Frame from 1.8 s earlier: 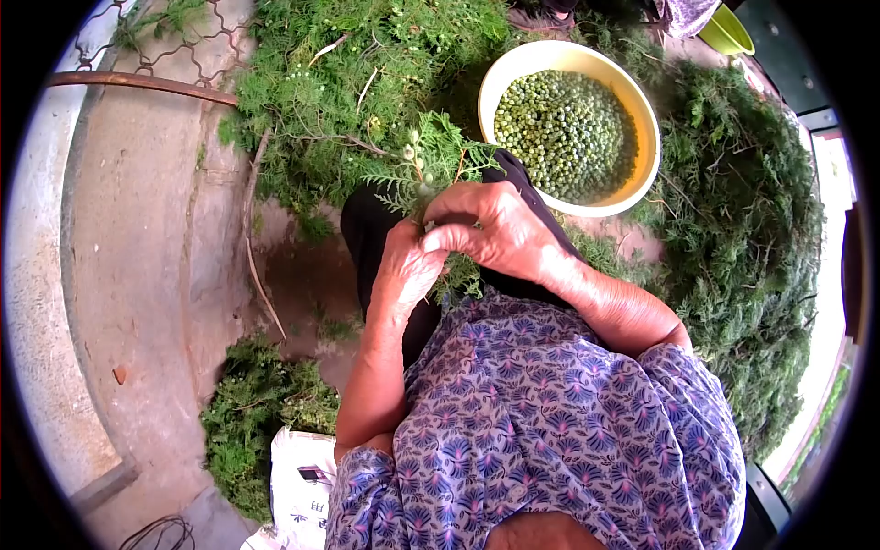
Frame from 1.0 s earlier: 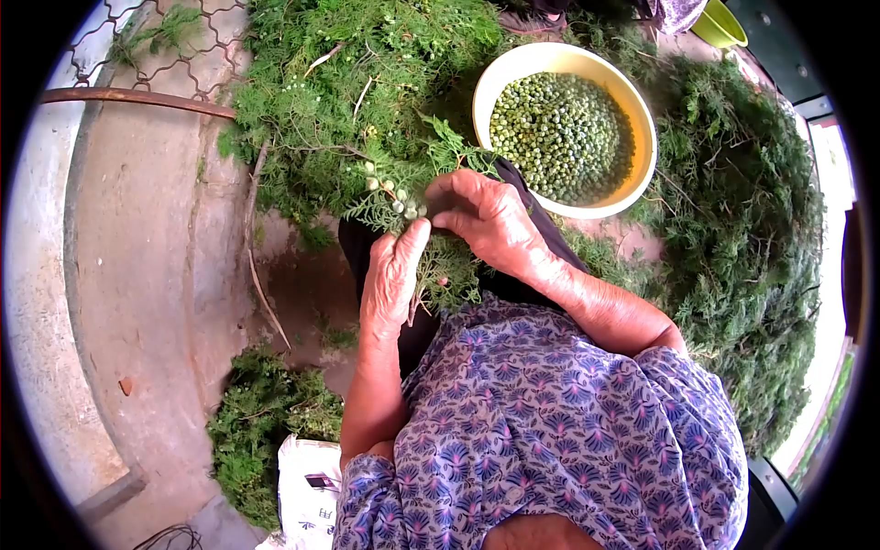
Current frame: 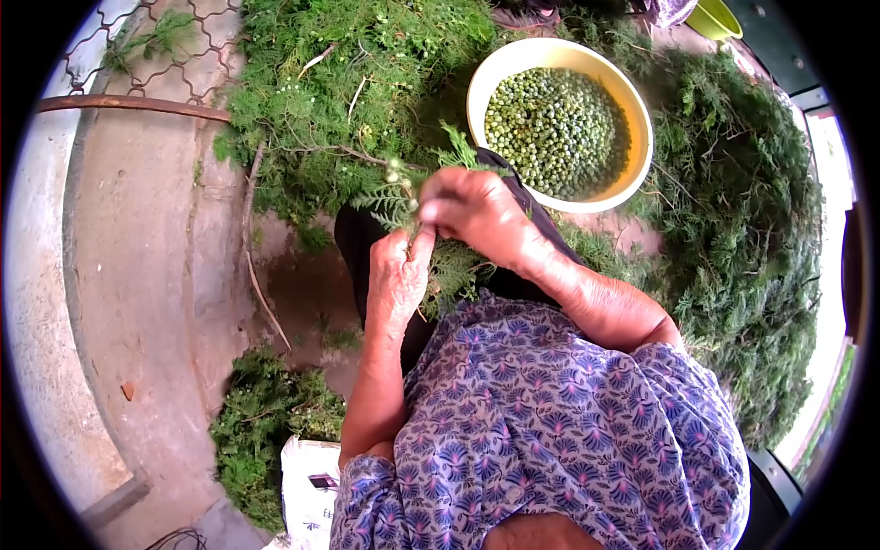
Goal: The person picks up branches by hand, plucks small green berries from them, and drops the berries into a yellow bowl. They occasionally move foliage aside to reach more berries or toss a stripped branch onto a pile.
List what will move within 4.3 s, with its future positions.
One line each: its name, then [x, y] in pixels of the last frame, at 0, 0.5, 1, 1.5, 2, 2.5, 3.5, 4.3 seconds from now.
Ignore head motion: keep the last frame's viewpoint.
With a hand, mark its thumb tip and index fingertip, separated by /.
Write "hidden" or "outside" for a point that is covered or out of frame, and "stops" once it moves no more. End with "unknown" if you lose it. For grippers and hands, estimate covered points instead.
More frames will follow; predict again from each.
left hand: [429, 229]/[427, 237] [437, 225]/[427, 240] [427, 228]/[423, 241] [426, 226]/[419, 225] [404, 226]/[404, 217] [414, 230]/[411, 220] [410, 229]/[416, 219] [424, 227]/[428, 226]
right hand: [423, 215]/[425, 208] [423, 217]/[411, 202] [427, 191]/[422, 190] [424, 210]/[425, 202] [432, 210]/[427, 208] [451, 167]/[446, 175] [479, 149]/[466, 156] [460, 158]/[459, 167]

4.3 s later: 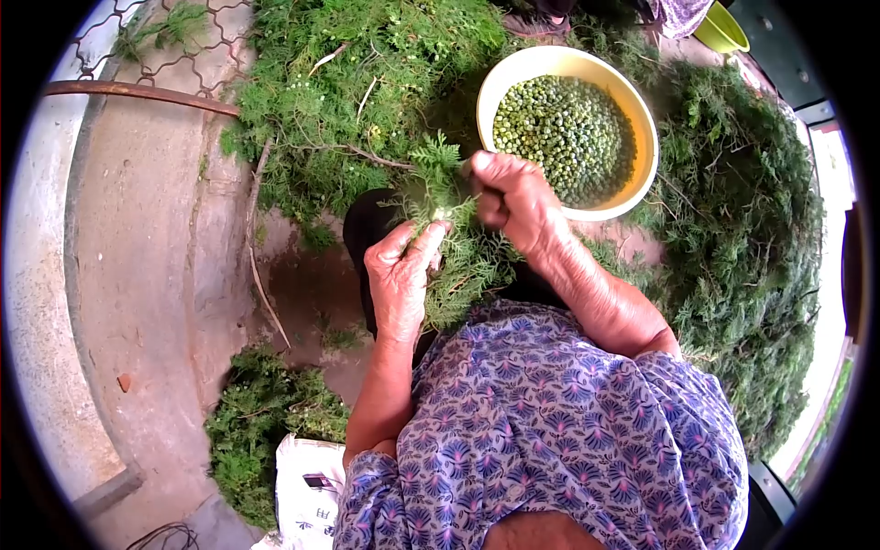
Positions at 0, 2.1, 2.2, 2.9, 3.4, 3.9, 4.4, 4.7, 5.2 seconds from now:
small cypress sprig: [454, 236] [386, 187] [378, 192] [408, 154] [468, 164] hidden hidden hidden hidden
large forked cypress branch: [316, 143] [316, 143] [316, 143] [316, 143] [316, 143] [316, 143] [316, 143] [313, 140] [295, 137]
left hand: [437, 228]/[442, 227] [285, 189]/[305, 172] [286, 183]/[308, 164] [349, 195]/[353, 189] [351, 210]/[356, 194] [253, 240]/[252, 231] [226, 182]/[234, 174] [210, 196]/[216, 187] [206, 196]/[210, 188]
right hand: [475, 161]/[474, 171] [577, 105]/[572, 88] [517, 174]/[514, 136] [473, 176]/[459, 162] [550, 168]/[548, 178] [710, 155]/[704, 144] [399, 149]/[398, 147] [391, 171]/[399, 157] [352, 170]/[364, 171]

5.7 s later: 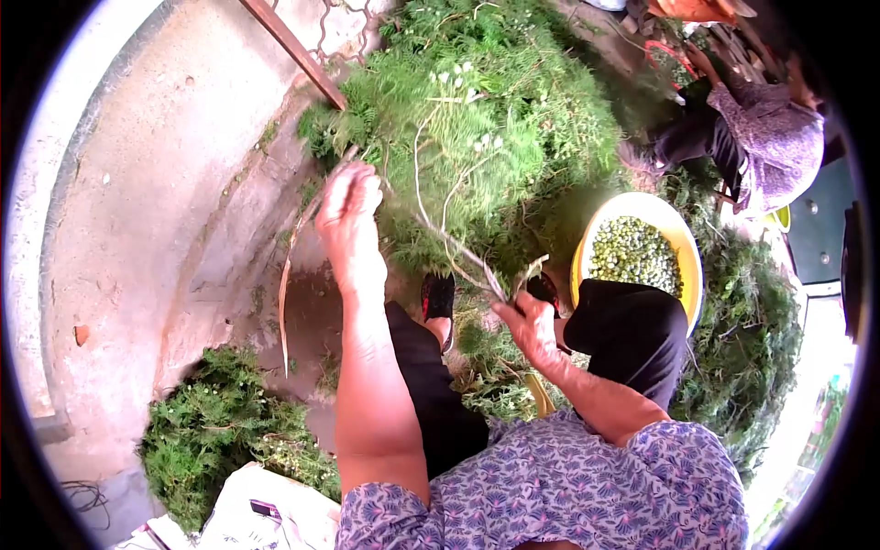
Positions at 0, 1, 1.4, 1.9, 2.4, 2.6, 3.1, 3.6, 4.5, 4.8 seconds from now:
large forked cypress branch: [437, 172] [418, 234] [413, 213] [466, 178] [496, 186] [496, 182] [494, 176] [505, 179] [507, 177] [514, 184]
left hand: [368, 179]/[359, 164] [389, 188]/[377, 178] [428, 176]/[407, 167] [512, 150]/[510, 143] [525, 155]/[524, 163] [520, 154]/[520, 161] [532, 162]/[527, 166] [554, 173]/[546, 179] [555, 194]/[539, 198] [556, 198]/[537, 204]
right hand: [496, 307]/[516, 316] [487, 387]/[497, 374] [532, 259]/[527, 247] [523, 166]/[527, 138] [556, 144]/[546, 149] [573, 137]/[561, 140] [593, 125]/[573, 122] [567, 154]/[551, 149] [590, 129]/[581, 134] [579, 147]/[562, 145]

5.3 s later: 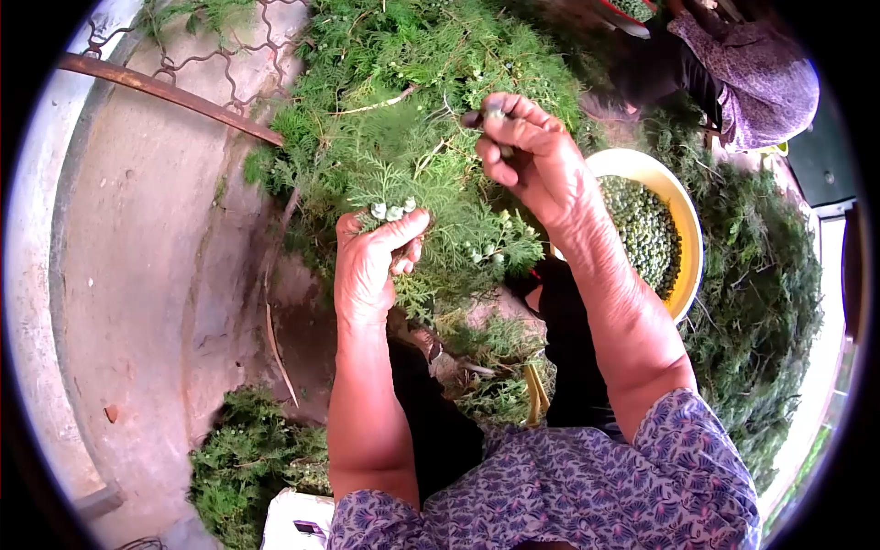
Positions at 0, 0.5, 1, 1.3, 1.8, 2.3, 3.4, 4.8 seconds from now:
large forked cypress branch: [406, 220] [380, 215] [390, 223] [386, 224] [359, 228] [404, 223] [452, 243] [420, 187]
left hand: [423, 208]/[418, 218] [423, 217]/[424, 221] [435, 221]/[431, 228] [423, 208]/[422, 221] [430, 216]/[429, 227] [404, 204]/[373, 203] [419, 189]/[426, 208] [450, 251]/[427, 238]
right hand: [492, 112]/[485, 105] [416, 220]/[417, 198] [426, 207]/[428, 208] [440, 179]/[436, 185] [408, 226]/[395, 197] [503, 135]/[490, 137] [625, 222]/[619, 207] [465, 245]/[474, 248]

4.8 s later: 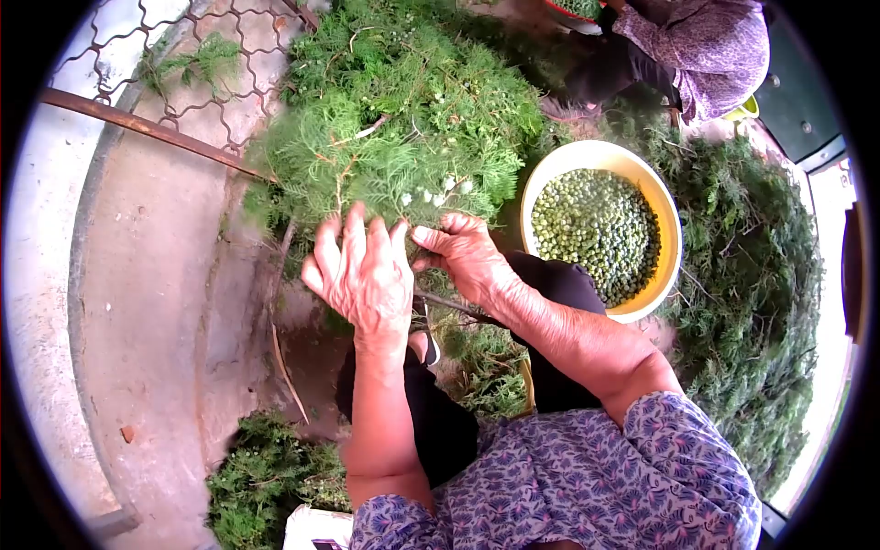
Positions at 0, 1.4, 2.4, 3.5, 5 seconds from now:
large forked cypress branch: [371, 186] [329, 341] [340, 330] [342, 325] [350, 324]
left hand: [398, 229]/[379, 221] [403, 323]/[405, 314] [412, 307]/[411, 311] [426, 313]/[412, 307] [436, 315]/[423, 305]
right hand: [416, 229]/[423, 229] [416, 343]/[414, 312] [445, 268]/[438, 267] [471, 270]/[467, 268] [506, 277]/[497, 277]

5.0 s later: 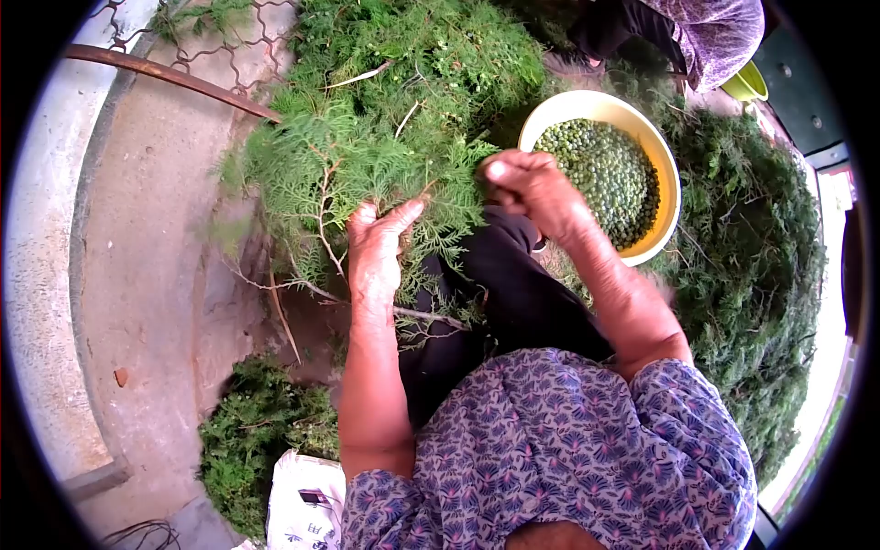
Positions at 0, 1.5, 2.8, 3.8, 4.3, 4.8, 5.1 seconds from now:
large forked cypress branch: [337, 213] [368, 194] [370, 197] [321, 220] [326, 225] [298, 132] [401, 93]
left hand: [420, 205]/[409, 199] [451, 224]/[447, 211] [441, 205]/[437, 205] [442, 263]/[387, 219] [324, 290]/[317, 278] [352, 254]/[315, 217] [362, 283]/[362, 264]
right hand: [490, 173]/[482, 176] [508, 152]/[493, 155] [548, 136]/[543, 132] [456, 227]/[441, 202] [427, 352]/[406, 293] [404, 217]/[400, 187] [488, 103]/[486, 119]

